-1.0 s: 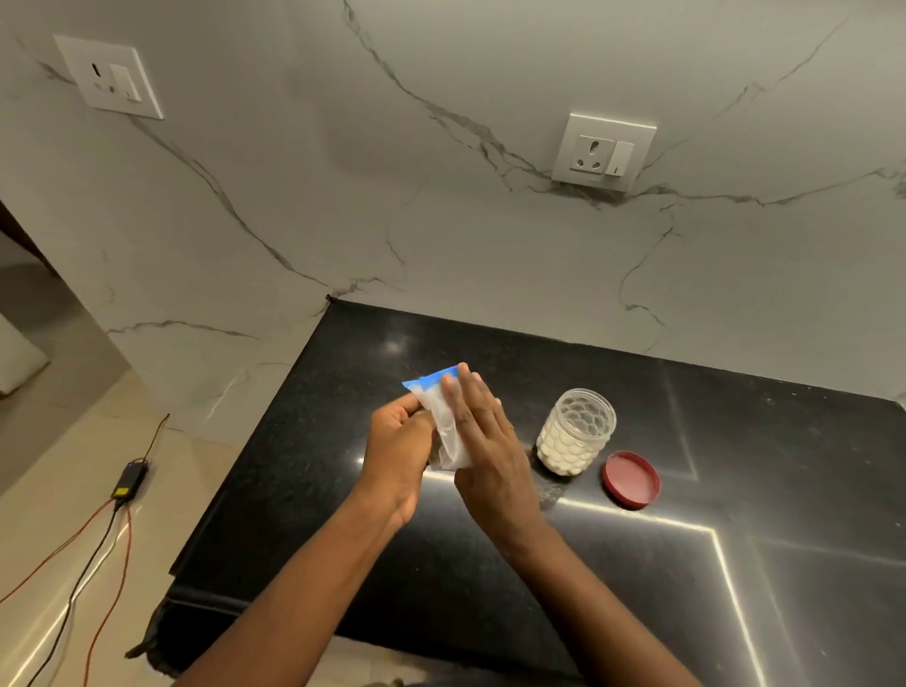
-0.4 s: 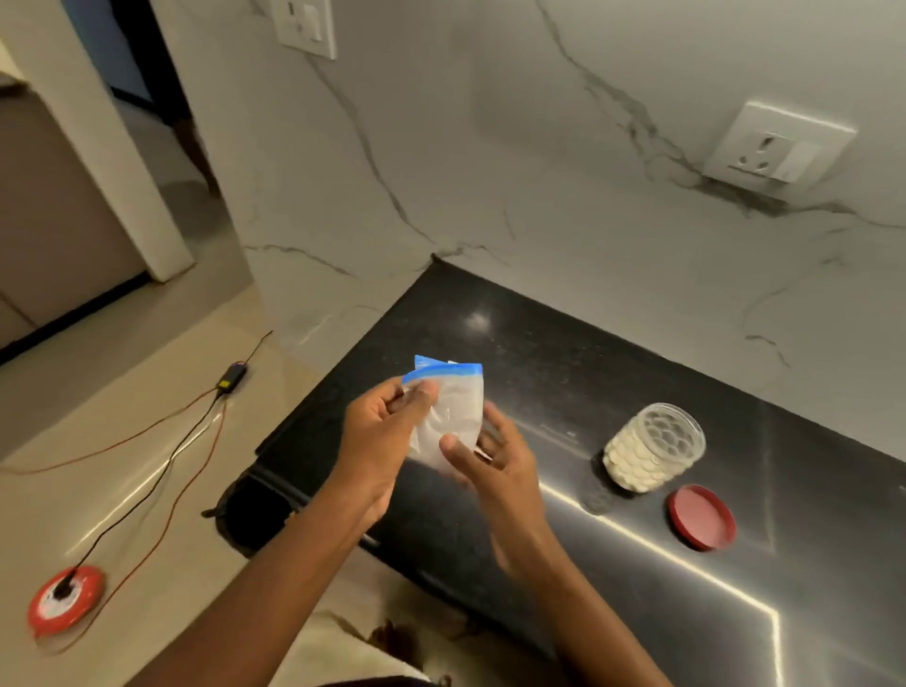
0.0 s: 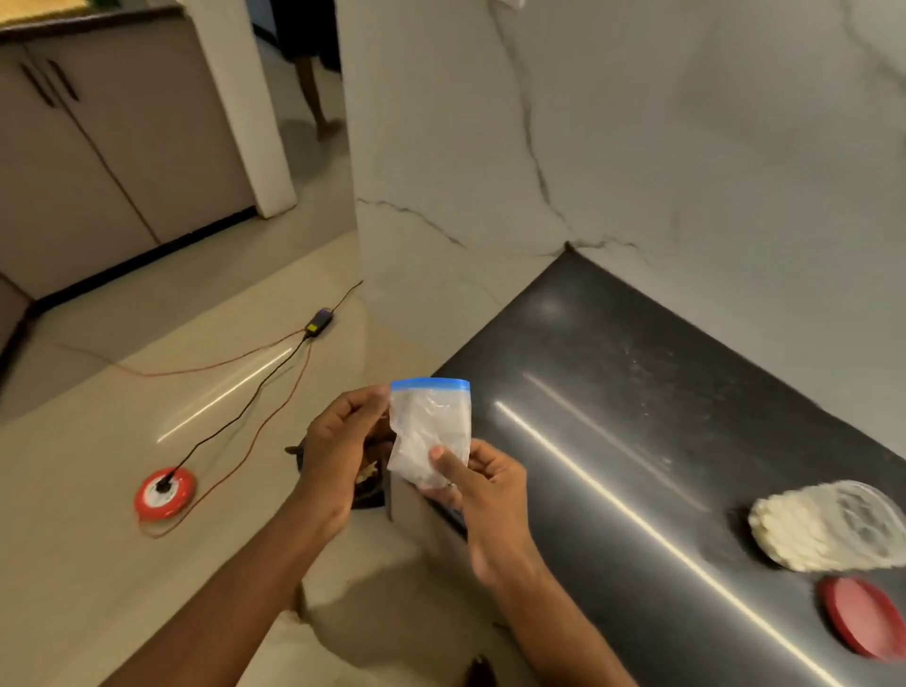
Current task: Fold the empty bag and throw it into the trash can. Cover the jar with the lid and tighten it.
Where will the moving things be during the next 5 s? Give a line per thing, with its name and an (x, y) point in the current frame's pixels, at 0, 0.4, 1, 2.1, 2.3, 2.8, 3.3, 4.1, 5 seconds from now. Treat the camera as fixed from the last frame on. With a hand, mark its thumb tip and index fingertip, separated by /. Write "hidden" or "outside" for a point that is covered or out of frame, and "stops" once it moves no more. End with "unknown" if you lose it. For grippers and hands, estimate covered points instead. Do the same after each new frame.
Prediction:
clear plastic bag with blue zip strip: (429, 428) (281, 405) (340, 454) (289, 442) (264, 435) hidden hidden hidden hidden
red round jar lid: (865, 616) (865, 616) (865, 616) (865, 616) (865, 616) (865, 616) (826, 594) (866, 515) (841, 510)
clear textured jar with white contents: (825, 527) (825, 527) (825, 527) (825, 527) (825, 527) (825, 527) (812, 519) (802, 527) (792, 524)
left hand: (385, 395)/(390, 396) (248, 407)/(254, 403) (297, 440)/(301, 440) (288, 369)/(297, 362) (402, 400)/(409, 397) (786, 592)/(764, 515) (869, 607)/(805, 480) (863, 580)/(848, 498) (859, 581)/(827, 480)
right hand: (440, 449)/(436, 441) (283, 419)/(283, 421) (338, 462)/(347, 465) (325, 357)/(328, 359) (454, 416)/(453, 425) (862, 619)/(866, 624) (815, 616)/(830, 564) (854, 547)/(873, 482) (849, 549)/(821, 464)

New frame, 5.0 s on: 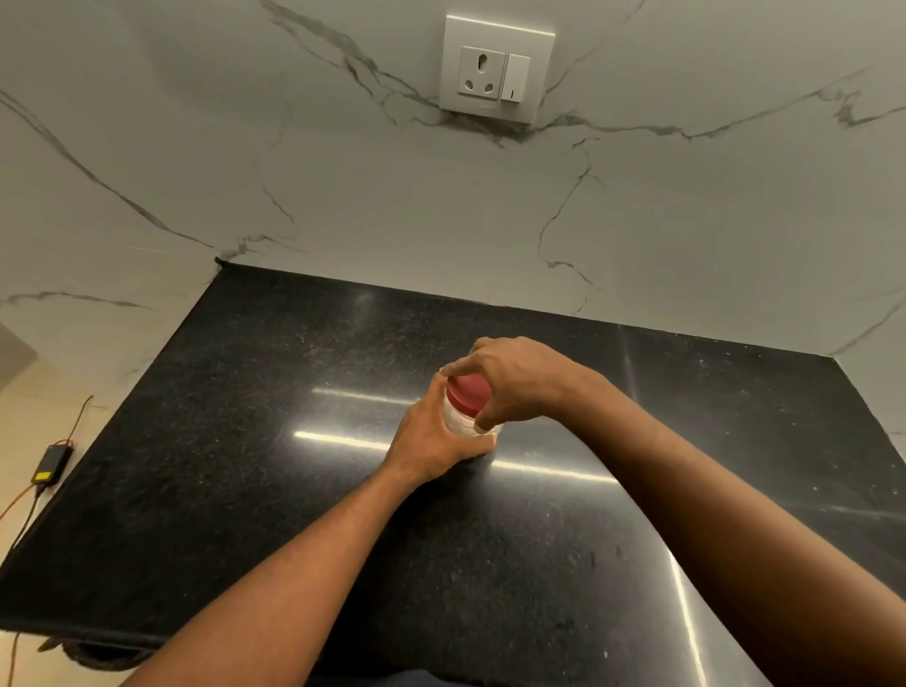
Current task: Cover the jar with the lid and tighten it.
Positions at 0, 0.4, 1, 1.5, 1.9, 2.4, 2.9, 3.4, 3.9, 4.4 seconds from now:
red round jar lid: (471, 391) (470, 386) (475, 388) (476, 398) (475, 398) (475, 399) (473, 402) (468, 387) (462, 382) (453, 392)
right hand: (473, 423)/(439, 363) (455, 420)/(466, 368) (459, 398)/(462, 366) (477, 432)/(441, 382) (468, 424)/(440, 372) (480, 434)/(438, 376) (470, 429)/(438, 372) (439, 406)/(465, 353) (437, 385)/(474, 358) (437, 418)/(434, 368)

